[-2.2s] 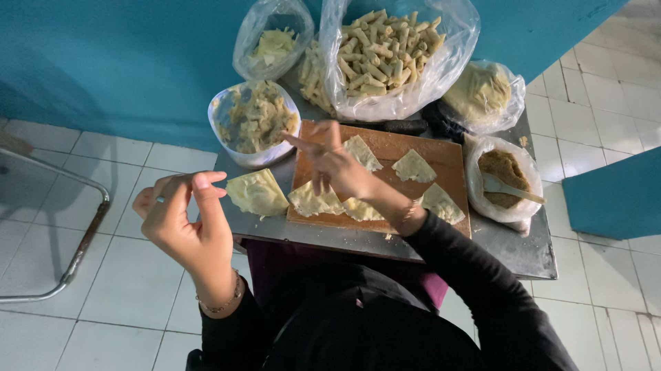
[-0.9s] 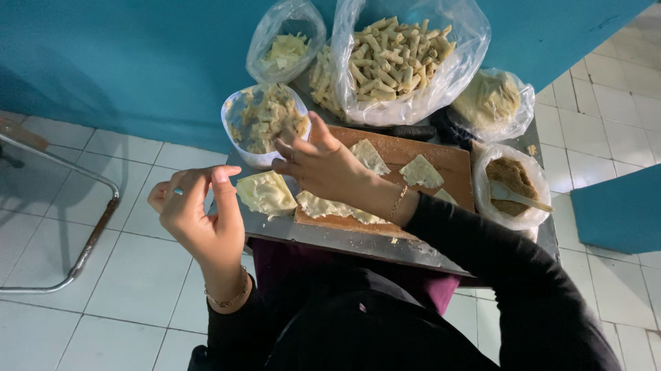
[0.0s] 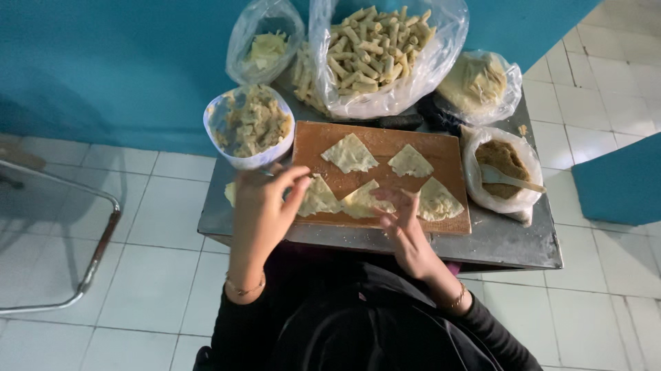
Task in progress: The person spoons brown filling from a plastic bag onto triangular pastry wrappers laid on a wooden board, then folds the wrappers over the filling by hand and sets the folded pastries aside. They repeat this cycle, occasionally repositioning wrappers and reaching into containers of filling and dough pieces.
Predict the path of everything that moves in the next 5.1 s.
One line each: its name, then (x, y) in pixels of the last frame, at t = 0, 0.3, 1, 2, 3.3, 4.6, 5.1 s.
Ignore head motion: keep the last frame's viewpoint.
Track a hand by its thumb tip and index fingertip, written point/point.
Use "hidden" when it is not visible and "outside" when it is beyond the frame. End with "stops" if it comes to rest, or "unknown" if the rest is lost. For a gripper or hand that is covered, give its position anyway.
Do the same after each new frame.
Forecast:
small plastic spoon: (505, 179) (505, 179) (505, 179) (500, 181) (389, 200) (392, 195) (339, 191)
left hand: (302, 181)/(301, 174) (302, 178)/(308, 172) (295, 178)/(295, 171) (348, 194)/(348, 193) (329, 208)/(351, 195) (326, 213)/(346, 206) (281, 214)/(304, 200)
right hand: (386, 221)/(405, 183) (389, 229)/(401, 200) (505, 199)/(519, 188) (523, 188)/(516, 192) (417, 202)/(415, 203) (422, 196)/(420, 197) (361, 192)/(362, 187)

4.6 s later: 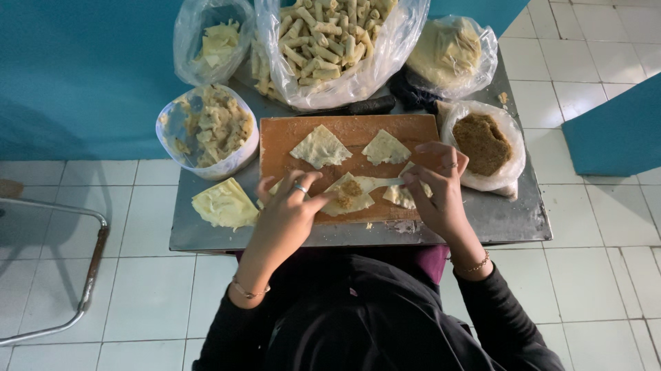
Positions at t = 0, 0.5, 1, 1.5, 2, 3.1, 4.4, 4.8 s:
small plastic spoon: (373, 183) (317, 186) (308, 191) (310, 185) (372, 161) (406, 148) (482, 158) (496, 155)
left hand: (311, 207)/(331, 197) (265, 214)/(286, 197) (263, 217)/(278, 203) (268, 218)/(278, 206) (281, 198)/(279, 198) (288, 194)/(285, 196) (365, 215)/(383, 206) (375, 217)/(385, 207)
right hand: (406, 178)/(405, 179) (343, 181)/(344, 177) (329, 187)/(332, 182) (337, 179)/(337, 175) (408, 158)/(408, 158) (428, 159)/(434, 151) (512, 161)/(508, 168) (534, 159)/(527, 166)

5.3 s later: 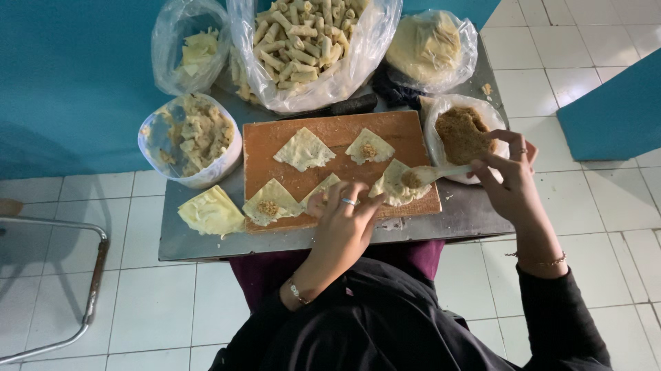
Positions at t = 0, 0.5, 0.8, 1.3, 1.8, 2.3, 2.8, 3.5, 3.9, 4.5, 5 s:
small plastic spoon: (436, 173) (430, 171) (426, 170) (430, 162) (341, 132) (325, 139) (323, 141) (447, 131) (458, 149) stops
left hand: (378, 216)/(384, 198) (381, 206)/(395, 183) (382, 208)/(392, 189) (379, 202)/(382, 185) (290, 176)/(308, 153) (294, 172)/(306, 146) (298, 169)/(304, 151) (305, 146)/(301, 148) (310, 188)/(301, 183) (317, 199)/(310, 193) (335, 200)/(331, 188)
right hand: (471, 167)/(468, 170) (456, 167)/(456, 167) (454, 166)/(455, 167) (457, 155)/(455, 154) (365, 125)/(372, 128) (346, 138)/(350, 135) (344, 140)/(348, 140) (497, 142)/(491, 144) (491, 151)/(501, 129) (358, 206)/(365, 198) (347, 206)/(353, 185)

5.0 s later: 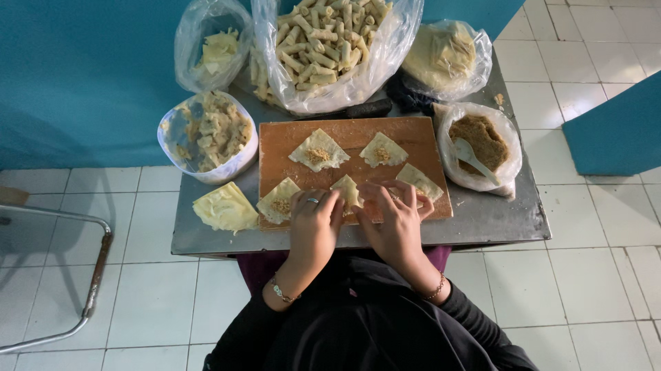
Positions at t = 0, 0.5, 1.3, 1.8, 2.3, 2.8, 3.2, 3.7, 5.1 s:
left hand: (343, 203)/(340, 190) (341, 204)/(349, 188) (341, 214)/(347, 202) (336, 217)/(346, 201) (341, 204)/(341, 203) (338, 201)/(338, 194) (341, 208)/(337, 201) (342, 206)/(339, 198) (335, 196)/(335, 195)
right hand: (354, 209)/(361, 189) (362, 212)/(357, 184) (357, 222)/(360, 186) (353, 222)/(356, 199) (354, 213)/(354, 200) (354, 207)/(349, 197) (359, 208)/(348, 198) (350, 211)/(350, 201) (350, 202)/(343, 193)

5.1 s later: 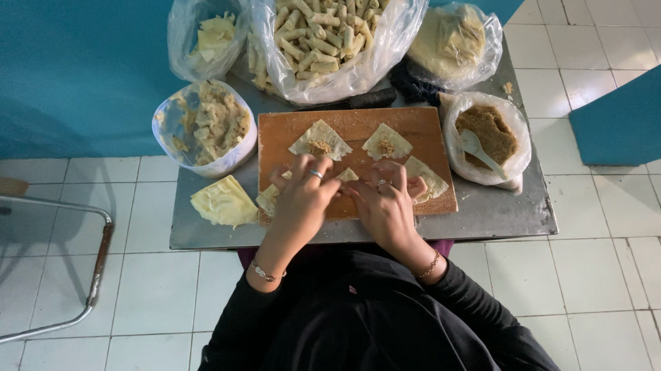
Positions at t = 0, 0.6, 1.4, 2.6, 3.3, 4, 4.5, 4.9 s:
triangular pastry wrapper: (268, 200) (268, 200) (268, 200) (268, 200) (289, 194) stops
left hand: (336, 188)/(336, 187) (337, 185)/(342, 176) (336, 182)/(344, 158) (259, 183)/(256, 174) (269, 197)/(264, 196) (283, 195)/(286, 177) (287, 196)/(292, 187) (274, 209)/(294, 192)
right hand: (351, 194)/(345, 185) (355, 189)/(349, 179) (365, 192)/(352, 168) (345, 29)/outside (318, 207)/(328, 198) (310, 204)/(312, 183) (303, 209)/(297, 180) (299, 216)/(300, 187)

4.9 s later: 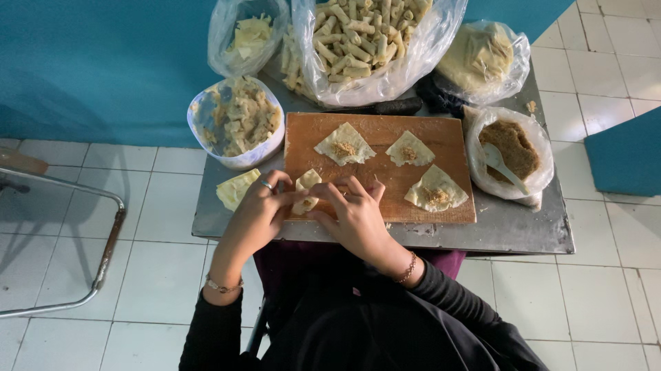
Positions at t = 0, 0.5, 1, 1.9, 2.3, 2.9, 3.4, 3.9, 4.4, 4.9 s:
triangular pastry wrapper: (306, 193) (308, 187) (308, 184) (308, 184) (308, 183) (308, 181) (309, 180) (308, 179) (309, 173) (308, 165)
left hand: (288, 207)/(309, 192) (296, 205)/(308, 191) (302, 196)/(298, 190) (304, 199)/(298, 194) (304, 195)/(298, 190) (298, 196)/(299, 191) (302, 192)/(299, 186) (302, 191)/(301, 186) (302, 185)/(303, 175) (300, 180)/(307, 166)
right hand: (312, 216)/(316, 187) (317, 202)/(316, 195) (313, 201)/(317, 183) (313, 199)/(312, 190) (314, 203)/(310, 192) (312, 199)/(310, 193) (310, 197)/(309, 191) (310, 196)/(308, 184) (320, 188)/(312, 176) (322, 178)/(315, 168)

